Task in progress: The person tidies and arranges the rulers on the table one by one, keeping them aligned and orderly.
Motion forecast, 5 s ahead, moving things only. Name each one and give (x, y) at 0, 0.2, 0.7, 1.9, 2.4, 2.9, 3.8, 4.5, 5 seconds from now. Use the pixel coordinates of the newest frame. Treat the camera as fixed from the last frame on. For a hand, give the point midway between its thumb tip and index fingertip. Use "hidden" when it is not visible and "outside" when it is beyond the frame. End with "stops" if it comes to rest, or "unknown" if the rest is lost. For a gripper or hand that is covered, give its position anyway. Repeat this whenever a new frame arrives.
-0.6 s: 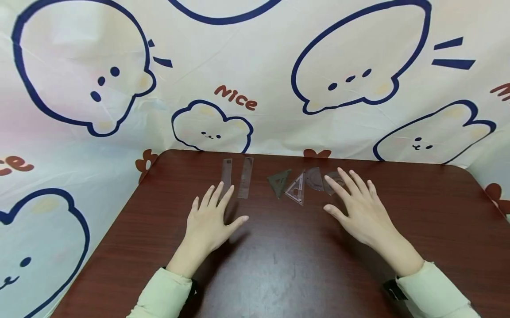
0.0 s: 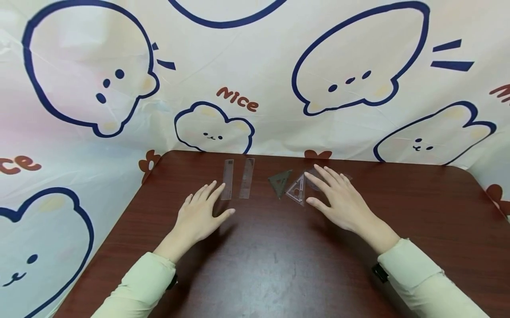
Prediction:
left hand: (224, 197) (220, 195) (215, 192) (214, 193) (216, 192) (217, 192) (220, 190) (221, 193) (220, 195)
right hand: (301, 186) (295, 185) (283, 182) (261, 173) (249, 171) (241, 170) (229, 165) (225, 166) (225, 167)

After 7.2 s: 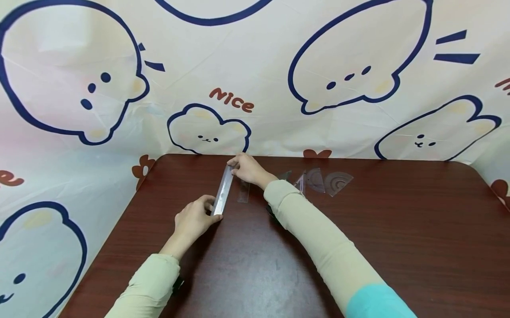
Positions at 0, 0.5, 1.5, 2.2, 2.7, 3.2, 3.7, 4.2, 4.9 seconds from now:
clear ruler with QR label: (223, 191) (220, 192) (211, 207) (202, 225) (197, 236) (193, 245) stops
left hand: (213, 208) (208, 207) (202, 227) (195, 244) (189, 256) (185, 264) (182, 266) (183, 267) (187, 261)
right hand: (223, 168) (222, 170) (213, 183) (204, 198) (199, 208) (196, 215) stops

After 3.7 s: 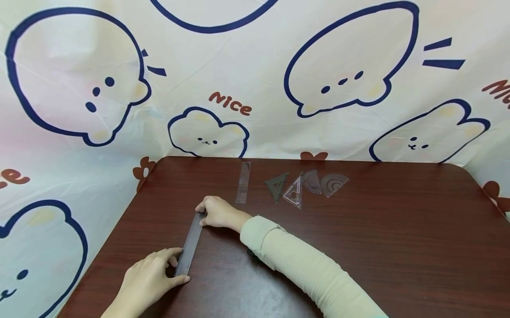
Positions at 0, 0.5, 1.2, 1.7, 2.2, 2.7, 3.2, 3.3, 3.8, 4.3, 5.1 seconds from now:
clear ruler with QR label: (190, 244) (191, 244) (197, 218) stops
left hand: (181, 264) (182, 265) (186, 259) (191, 248) (201, 237) (212, 222) (223, 210) (224, 208) (231, 203) (233, 199) (235, 197)
right hand: (193, 218) (192, 218) (193, 215) (197, 209) (207, 200) (221, 186) (233, 175) (234, 174) (236, 169) (241, 166) (241, 165)

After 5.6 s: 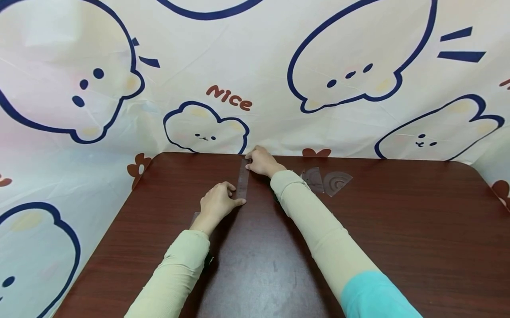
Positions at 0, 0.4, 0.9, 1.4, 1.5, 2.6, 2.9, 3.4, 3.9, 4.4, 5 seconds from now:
clear straight ruler: (243, 179) (243, 178) (243, 177) (242, 178) (242, 178) (241, 182) (241, 184) (238, 191) (233, 201) (228, 212) (224, 225)
left hand: (235, 196) (236, 195) (236, 196) (234, 195) (234, 195) (233, 201) (233, 204) (229, 213) (225, 223) (219, 233) (216, 247)
right hand: (240, 162) (242, 160) (241, 158) (241, 158) (241, 157) (241, 161) (240, 163) (237, 169) (233, 178) (228, 188) (224, 199)

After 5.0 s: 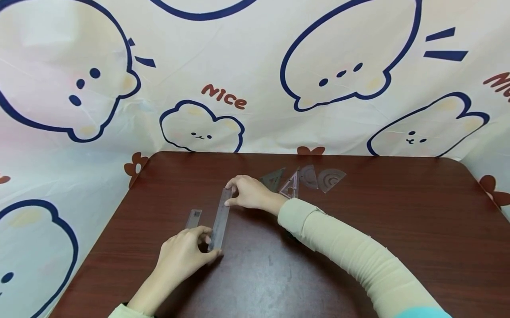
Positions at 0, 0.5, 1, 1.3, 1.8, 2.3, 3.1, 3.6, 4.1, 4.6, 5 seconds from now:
clear straight ruler: (220, 221) (216, 227) (212, 235) (209, 239) (204, 244) stops
left hand: (212, 243) (208, 250) (205, 259) (201, 264) (197, 268) (195, 271) (195, 270) (201, 256) (209, 248) (224, 237) (233, 223)
right hand: (220, 197) (216, 203) (213, 209) (210, 212) (206, 217) (205, 219) (207, 220) (208, 217) (215, 210) (227, 204) (239, 198)

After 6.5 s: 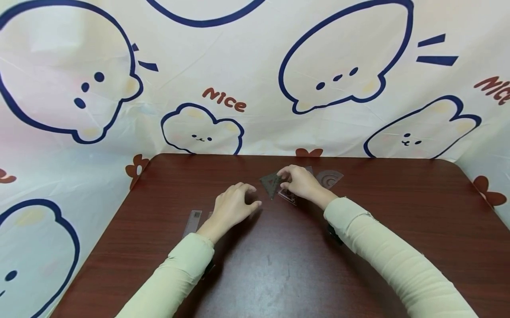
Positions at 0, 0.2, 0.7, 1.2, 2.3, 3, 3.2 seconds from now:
left hand: (253, 197) (255, 194) (260, 190) (261, 187) stops
right hand: (274, 181) (276, 179) (279, 173) (274, 172) (273, 173) (272, 170) (272, 169)

